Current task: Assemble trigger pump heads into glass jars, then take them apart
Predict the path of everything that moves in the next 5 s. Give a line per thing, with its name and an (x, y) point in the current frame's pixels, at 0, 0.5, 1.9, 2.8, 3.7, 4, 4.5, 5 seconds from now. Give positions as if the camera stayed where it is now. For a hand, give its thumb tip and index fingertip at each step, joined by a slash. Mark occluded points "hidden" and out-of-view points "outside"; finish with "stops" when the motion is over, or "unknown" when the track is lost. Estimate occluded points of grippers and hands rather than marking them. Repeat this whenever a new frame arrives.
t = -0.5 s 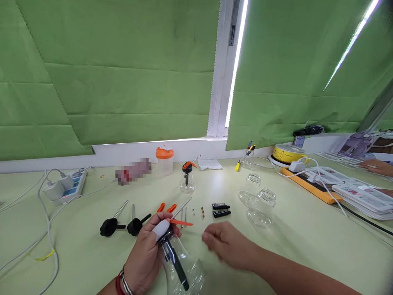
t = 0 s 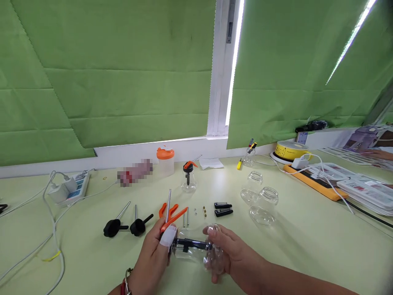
black pump head with metal spout: (172, 242) hidden hidden (175, 244) (186, 239) (187, 236) stops
clear glass jar: (201, 248) (203, 246) (312, 185) (282, 195) stops
orange trigger lever: (176, 217) hidden hidden (179, 214) (193, 268) (194, 263) (196, 259) (195, 258)
black plastic piston tube: (198, 244) hidden hidden (206, 236) (207, 236) (209, 234) (204, 232) (205, 231)
long silver screw: hidden hidden hidden (187, 246) (197, 233) (196, 231) stops
right hand: (209, 231)/(204, 234) (216, 264)/(206, 220) (303, 202)/(320, 192) (280, 224)/(282, 199) (210, 236)/(210, 245) (213, 237)/(209, 235) (208, 238)/(201, 228) (209, 237)/(203, 229)

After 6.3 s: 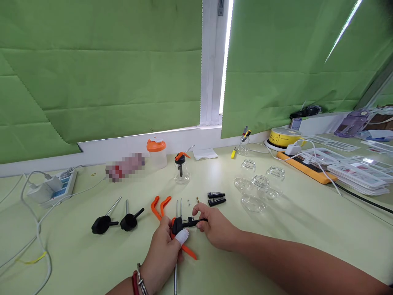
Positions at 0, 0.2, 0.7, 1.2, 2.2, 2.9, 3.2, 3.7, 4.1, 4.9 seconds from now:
black pump head with metal spout: (177, 225) (177, 225) (177, 225) (177, 225) (176, 226) (188, 242) stops
orange trigger lever: (186, 248) (186, 248) (186, 248) (186, 248) (185, 250) (190, 274) stops
black plastic piston tube: (196, 221) (196, 221) (197, 221) (197, 221) (206, 214) (215, 205) (219, 206) (226, 199) (223, 204) (219, 208)
long silver screw: (185, 220) (185, 220) (185, 220) (185, 219) (187, 219) (200, 235) stops
left hand: (189, 226)/(181, 230) (188, 226)/(181, 230) (188, 226)/(181, 229) (188, 226)/(181, 229) (188, 227)/(181, 219) (196, 252)/(194, 241) (195, 251)/(194, 235) (196, 250)/(194, 237) (197, 251)/(195, 236) (193, 255)/(191, 237)
right hand: (201, 226)/(195, 219) (202, 226)/(195, 218) (202, 225)/(195, 219) (201, 224)/(195, 218) (211, 217)/(208, 216) (217, 206)/(216, 210) (222, 203)/(223, 207) (225, 198)/(228, 203) (224, 206)/(225, 205) (211, 215)/(208, 216)

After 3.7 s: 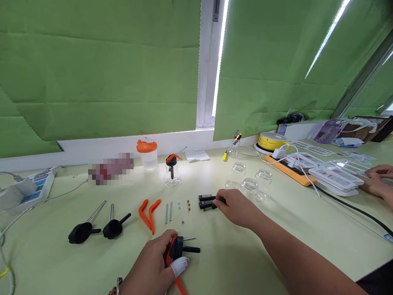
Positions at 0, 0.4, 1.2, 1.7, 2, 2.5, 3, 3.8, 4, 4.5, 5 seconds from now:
black pump head with metal spout: (177, 247) (177, 248) (177, 249) (176, 246) (173, 239) (178, 249) (175, 245) (182, 259) (176, 249) (180, 264) outside
orange trigger lever: (179, 283) (178, 282) (177, 284) (174, 283) (170, 273) (166, 289) (159, 286) outside (157, 290) outside outside
black plastic piston tube: (217, 203) (214, 208) (211, 213) (209, 216) stops
long silver screw: (189, 239) (190, 240) (188, 240) (189, 241) (182, 238) (183, 242) (185, 247) (190, 267) (183, 247) (183, 260) (175, 228)
small silver nut: (182, 222) (182, 222) (182, 222) (178, 214) stops
left hand: (185, 258)/(184, 243) (186, 258)/(185, 242) (182, 263)/(181, 243) (180, 261)/(182, 241) (178, 248)/(175, 237) (183, 260)/(186, 250) (181, 252)/(187, 243) (186, 273)/(192, 257) (181, 254)/(184, 251) (184, 274)/(188, 265) outside
right hand: (216, 201)/(218, 206) (215, 209)/(215, 209) (202, 219)/(198, 220) (194, 221)/(179, 214) (193, 239)/(197, 251) (185, 255)/(178, 249) (193, 258)/(174, 233) (186, 236)/(179, 242) (193, 260)/(177, 233) (191, 277)/(178, 258) (187, 225)/(180, 233)

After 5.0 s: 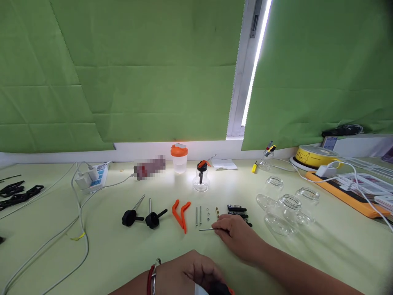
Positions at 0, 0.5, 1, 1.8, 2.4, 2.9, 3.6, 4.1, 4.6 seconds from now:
black pump head with metal spout: (218, 289) (218, 281) (204, 236) (235, 212) (227, 226) (133, 186) (110, 209) (115, 219) (118, 221)
orange trigger lever: (232, 292) (225, 272) (197, 265) (179, 213) (172, 214) stops
long silver screw: (207, 229) hidden hidden (209, 211) stops
black pump head with orange trigger: (202, 166) (202, 166) (202, 166) (202, 166) (202, 166) (202, 166) (201, 167) (213, 163) (205, 263)
clear glass jar: (201, 183) (201, 183) (201, 183) (201, 183) (201, 183) (201, 183) (200, 184) (209, 180) (201, 286)
small brass nozzle tip: hidden hidden hidden hidden hidden hidden hidden (229, 144) (220, 202)
left hand: outside outside/(225, 283) (209, 254)/(204, 238) (174, 202)/(174, 205) (220, 240)/(216, 209) (145, 191)/(138, 176) (118, 210)/(116, 201) (118, 217)/(124, 205) (174, 286)/(187, 218)
right hand: (218, 229)/(211, 236) (202, 209)/(203, 212) (202, 205)/(204, 223) (238, 211)/(234, 206) (232, 225)/(225, 219) (228, 252)/(216, 227) (199, 179)/(198, 162) (212, 171)/(210, 158) outside/(194, 248)

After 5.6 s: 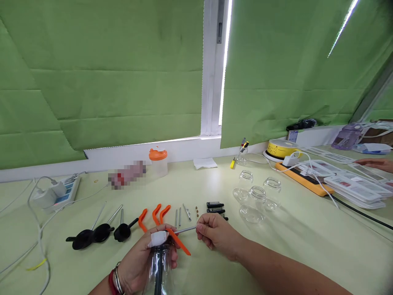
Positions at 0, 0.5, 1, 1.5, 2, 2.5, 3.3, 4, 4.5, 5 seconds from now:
black plastic piston tube: (224, 218) hidden hidden hidden hidden (213, 216) (218, 215) stops
black pump head with orange trigger: (161, 242) (160, 239) (160, 238) (154, 234) (153, 235) (154, 233) (157, 225) (156, 236) (155, 236) (151, 241)
clear glass jar: (159, 275) (158, 273) (158, 274) (156, 271) (155, 272) (156, 269) (185, 251) (185, 240) (186, 238) (182, 250)
left hand: (170, 233)/(175, 231) (170, 231)/(173, 229) (168, 230)/(173, 228) (163, 226)/(168, 224) (162, 227)/(168, 224) (162, 225)/(168, 225) (155, 222)/(158, 208) (161, 218)/(161, 237) (162, 220)/(163, 237) (163, 221)/(159, 241)
right hand: (195, 225)/(200, 234) (197, 217)/(200, 229) (197, 215)/(198, 230) (206, 222)/(202, 230) (205, 220)/(200, 221) (220, 218)/(217, 218) (204, 236)/(184, 239) (200, 269)/(191, 225) (200, 263)/(198, 204) outside

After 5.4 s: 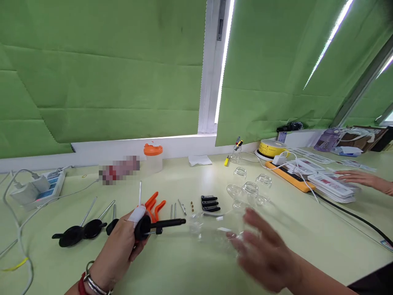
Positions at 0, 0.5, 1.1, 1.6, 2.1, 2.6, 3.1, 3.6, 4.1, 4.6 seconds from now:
black pump head with orange trigger: (143, 227) (147, 226) (145, 226) (161, 248) (170, 236) (170, 231) (173, 229) stops
clear glass jar: (218, 229) (290, 211) (274, 208) stops
left hand: (151, 210)/(151, 228) (153, 207)/(155, 227) (148, 207)/(152, 226) (166, 226)/(173, 244) (181, 247)/(176, 239) (180, 233)/(172, 244) (181, 231)/(171, 242) stops
right hand: (235, 257)/(235, 251) (283, 225)/(303, 220) (268, 219)/(284, 207) (210, 263)/(195, 255) (193, 230)/(194, 239) (196, 229)/(191, 223) (193, 228)/(187, 223) stops

